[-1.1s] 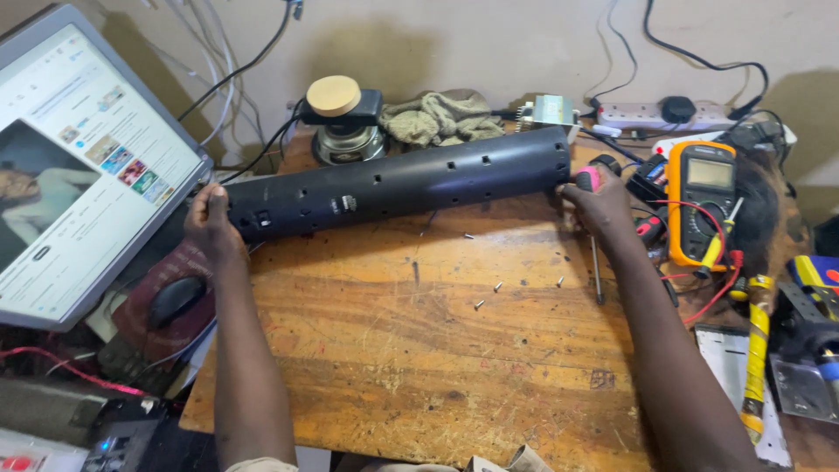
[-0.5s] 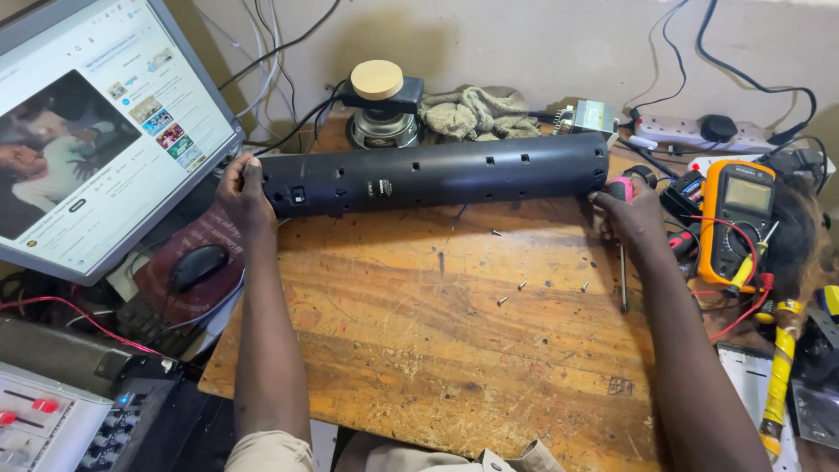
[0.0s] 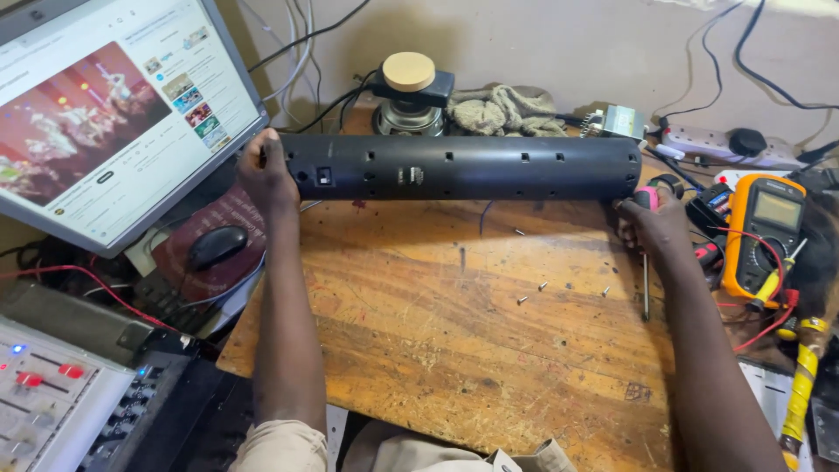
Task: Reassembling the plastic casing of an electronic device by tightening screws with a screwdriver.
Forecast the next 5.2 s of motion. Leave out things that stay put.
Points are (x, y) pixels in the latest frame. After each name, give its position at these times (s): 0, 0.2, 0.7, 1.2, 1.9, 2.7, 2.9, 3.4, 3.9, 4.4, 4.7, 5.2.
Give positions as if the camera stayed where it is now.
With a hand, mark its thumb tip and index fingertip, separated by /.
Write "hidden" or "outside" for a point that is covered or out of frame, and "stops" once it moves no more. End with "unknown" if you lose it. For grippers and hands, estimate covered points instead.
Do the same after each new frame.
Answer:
long black plastic speaker casing: (452, 168) (454, 167) (458, 168) (464, 167) (499, 197) (498, 191) (499, 191) (497, 206) stops
pink-handled screwdriver: (645, 243) (641, 245) (642, 245) (637, 252) (670, 278) (585, 275) (587, 308) (653, 332) (680, 331) stops
left hand: (270, 135)/(281, 140) (266, 133)/(275, 132) (257, 132)/(275, 138) (249, 143)/(266, 130) (322, 166)/(326, 185) (333, 158)/(334, 164) (342, 164)/(328, 156) (520, 324)/(536, 299) (548, 299)/(550, 292) (547, 291)/(540, 282) (549, 292)/(542, 281) (555, 301)/(554, 290)
right hand: (617, 206)/(631, 200) (613, 206)/(632, 202) (613, 208)/(629, 205) (612, 215)/(626, 202) (651, 223)/(680, 202) (532, 264)/(519, 248) (547, 300)/(530, 286) (628, 287)/(632, 268) (597, 304)/(598, 296) (614, 297)/(620, 281) (603, 297)/(604, 290) (609, 306)/(609, 293)

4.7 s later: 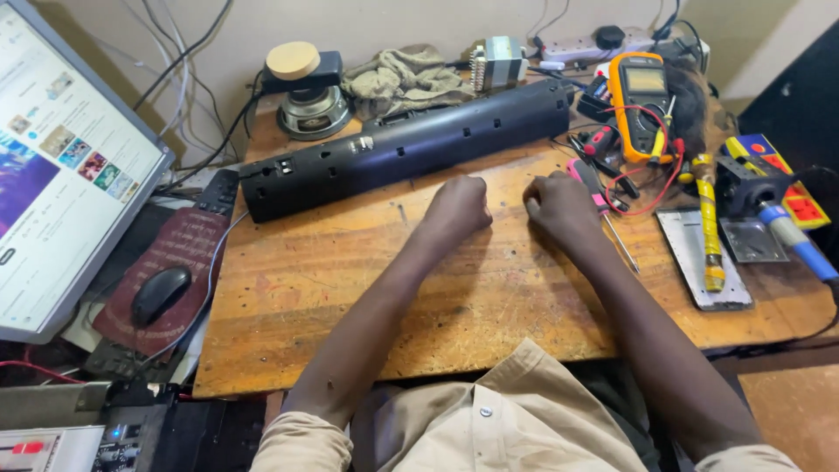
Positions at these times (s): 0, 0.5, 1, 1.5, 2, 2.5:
left hand: (482, 213)/(474, 207) (488, 216)/(484, 208) (495, 215)/(490, 207) (507, 225)/(502, 215) (586, 239)/(573, 217) (706, 251)/(697, 235)
right hand: (529, 201)/(529, 197) (533, 203)/(530, 194) (534, 203)/(531, 193) (651, 208)/(650, 197) (711, 246)/(703, 238) (836, 233)/(829, 212)

